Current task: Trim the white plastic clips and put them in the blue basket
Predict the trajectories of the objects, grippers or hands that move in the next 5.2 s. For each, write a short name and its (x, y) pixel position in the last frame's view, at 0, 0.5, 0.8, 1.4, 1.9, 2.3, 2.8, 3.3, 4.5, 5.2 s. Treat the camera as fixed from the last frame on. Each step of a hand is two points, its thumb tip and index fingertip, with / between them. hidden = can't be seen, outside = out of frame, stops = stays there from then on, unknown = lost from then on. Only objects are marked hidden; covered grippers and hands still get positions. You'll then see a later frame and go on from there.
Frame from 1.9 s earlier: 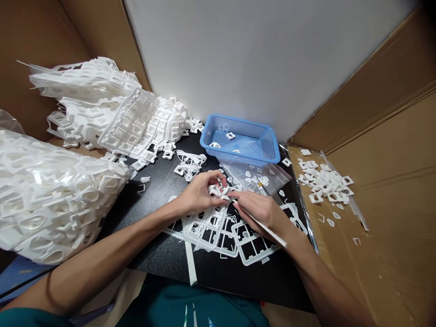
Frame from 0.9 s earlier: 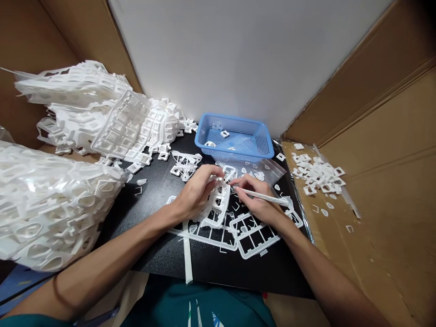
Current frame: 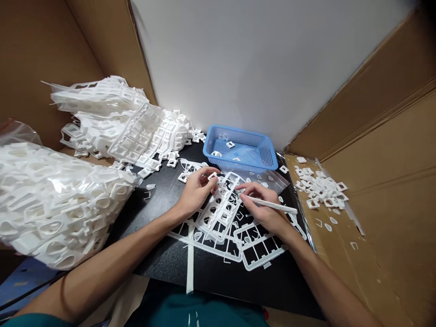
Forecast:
white craft knife: (267, 203) (253, 183) (254, 185) (258, 187) (255, 193) (253, 188) (251, 188) (262, 188) (280, 187) (266, 200)
white square plastic clip: (213, 177) (218, 187) (220, 190) (221, 190) (220, 188) (221, 192) (215, 192) (229, 141) (251, 151) (251, 151)
left hand: (219, 178)/(220, 175) (213, 187)/(219, 189) (223, 194)/(222, 188) (224, 194)/(221, 191) (224, 192)/(220, 183) (224, 193)/(228, 193) (217, 197)/(221, 198) (236, 144)/(233, 145) (240, 202)/(233, 186) (238, 204)/(230, 190)
right hand: (241, 195)/(245, 199) (231, 187)/(237, 192) (232, 186)/(238, 190) (233, 189)/(241, 191) (234, 189)/(234, 193) (234, 186)/(236, 192) (234, 189)/(239, 194) (237, 192)/(244, 194) (252, 192)/(257, 196) (245, 198)/(244, 201)

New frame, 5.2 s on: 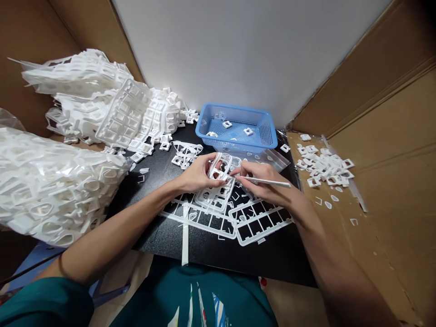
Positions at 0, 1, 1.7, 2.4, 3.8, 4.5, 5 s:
white craft knife: (260, 180) (261, 175) (260, 177) (260, 173) (271, 189) (253, 192) (263, 191)
white square plastic clip: hidden (217, 177) (219, 184) (227, 181) (222, 167) (223, 168) (220, 173)
white plastic grid frame with clips: (218, 183) (219, 182) (219, 178) (224, 172) (233, 172) stops
left hand: (230, 185)/(223, 171) (216, 191)/(228, 170) (218, 161)/(223, 164) (229, 181)/(226, 182) (222, 158)/(232, 163) (229, 169)/(233, 168) (230, 174)/(224, 175)
right hand: (238, 178)/(237, 182) (238, 175)/(242, 179) (238, 180)/(248, 184) (237, 179)/(243, 183) (243, 176)/(244, 175) (240, 184)/(234, 184) (236, 179)/(234, 176)

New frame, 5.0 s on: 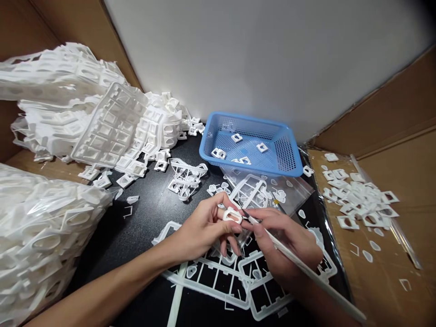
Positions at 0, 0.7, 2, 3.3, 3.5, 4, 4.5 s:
white craft knife: (300, 264) (298, 244) (311, 253) (309, 246) (306, 252) (295, 262) (302, 261)
left hand: (246, 223)/(237, 217) (246, 232)/(230, 217) (248, 238)/(230, 225) (248, 239)/(231, 228) (248, 236)/(231, 227) (250, 233)/(232, 226) (248, 238)/(229, 226)
right hand: (254, 227)/(253, 229) (251, 227)/(261, 237) (258, 236)/(243, 226) (259, 237)/(245, 229) (257, 235)/(241, 229) (255, 232)/(250, 241) (254, 229)/(245, 234)

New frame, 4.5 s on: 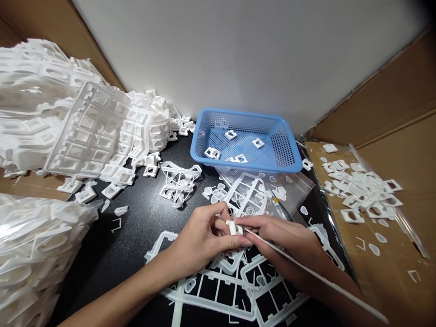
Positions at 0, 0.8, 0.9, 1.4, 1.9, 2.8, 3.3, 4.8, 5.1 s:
white craft knife: (310, 271) (282, 283) (279, 284) (277, 289) (279, 289) (270, 294) (269, 294) (284, 304) (283, 294)
white square plastic clip: (234, 228) (228, 230) (228, 230) (228, 227) (230, 225) (228, 228) (229, 228) (241, 235) (232, 224)
left hand: (249, 246)/(227, 234) (241, 241)/(223, 237) (240, 239)/(222, 238) (241, 235)/(222, 239) (242, 236)/(227, 241) (236, 237)/(228, 245) (236, 237)/(230, 246) (245, 243)/(232, 255) (241, 232)/(242, 233)
right hand: (255, 236)/(245, 242) (249, 249)/(242, 254) (250, 249)/(240, 253) (250, 250)/(243, 253) (245, 246)/(244, 250) (244, 248)/(241, 249) (243, 243)/(242, 251) (254, 253)/(253, 265) (251, 249)/(252, 265)

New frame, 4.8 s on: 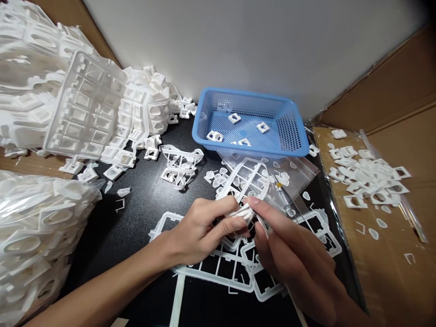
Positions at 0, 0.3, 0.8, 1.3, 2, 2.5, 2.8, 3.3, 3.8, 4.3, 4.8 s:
white craft knife: (282, 274) (282, 266) (294, 265) (294, 265) (283, 255) (281, 258) (242, 243) stops
white square plastic clip: (242, 213) (233, 203) (238, 201) (241, 200) (236, 193) (231, 192) (227, 191) (239, 203) (245, 210) (250, 207) (241, 205)
left hand: (246, 221)/(232, 232) (242, 211)/(244, 212) (247, 207)/(244, 211) (249, 204)/(249, 211) (237, 195)/(234, 196) (234, 191)/(226, 196) (231, 189)/(221, 195) (240, 208)/(240, 211) (249, 214)/(243, 226) (258, 214)/(253, 216) (251, 206)/(252, 221)
right hand: (255, 231)/(253, 241) (252, 227)/(252, 241) (256, 222)/(257, 229) (260, 226)/(259, 232) (250, 216)/(250, 224) (251, 219)/(252, 223) (247, 205)/(243, 202) (249, 209)/(244, 208) (269, 198)/(269, 203) (270, 202)/(267, 203) (265, 202)/(262, 203)

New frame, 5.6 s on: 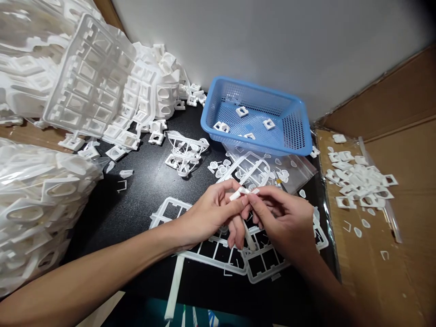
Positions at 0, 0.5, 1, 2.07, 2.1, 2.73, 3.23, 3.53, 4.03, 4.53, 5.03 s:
white square plastic clip: (240, 193) (248, 208) (242, 198) (236, 227) (236, 228) (225, 194) (214, 175) (215, 180) (236, 198) (245, 187) (246, 195)
small metal snips with yellow band: (281, 184) (281, 184) (283, 183) (287, 186) (288, 185) (295, 181) (297, 182) (299, 182) (298, 184) (293, 174) (295, 179)
left hand: (254, 196)/(247, 206) (260, 218)/(257, 222) (255, 204)/(249, 209) (256, 221)/(223, 229) (255, 215)/(226, 230) (228, 183)/(240, 174) (220, 162)/(236, 158) (220, 169)/(231, 170) (251, 192)/(241, 189) (256, 200)/(253, 179) (256, 211)/(255, 191)
right hand: (248, 198)/(248, 199) (303, 180)/(304, 178) (285, 183)/(283, 181) (282, 189)/(291, 197) (282, 190)/(291, 196) (290, 184)/(286, 176) unknown

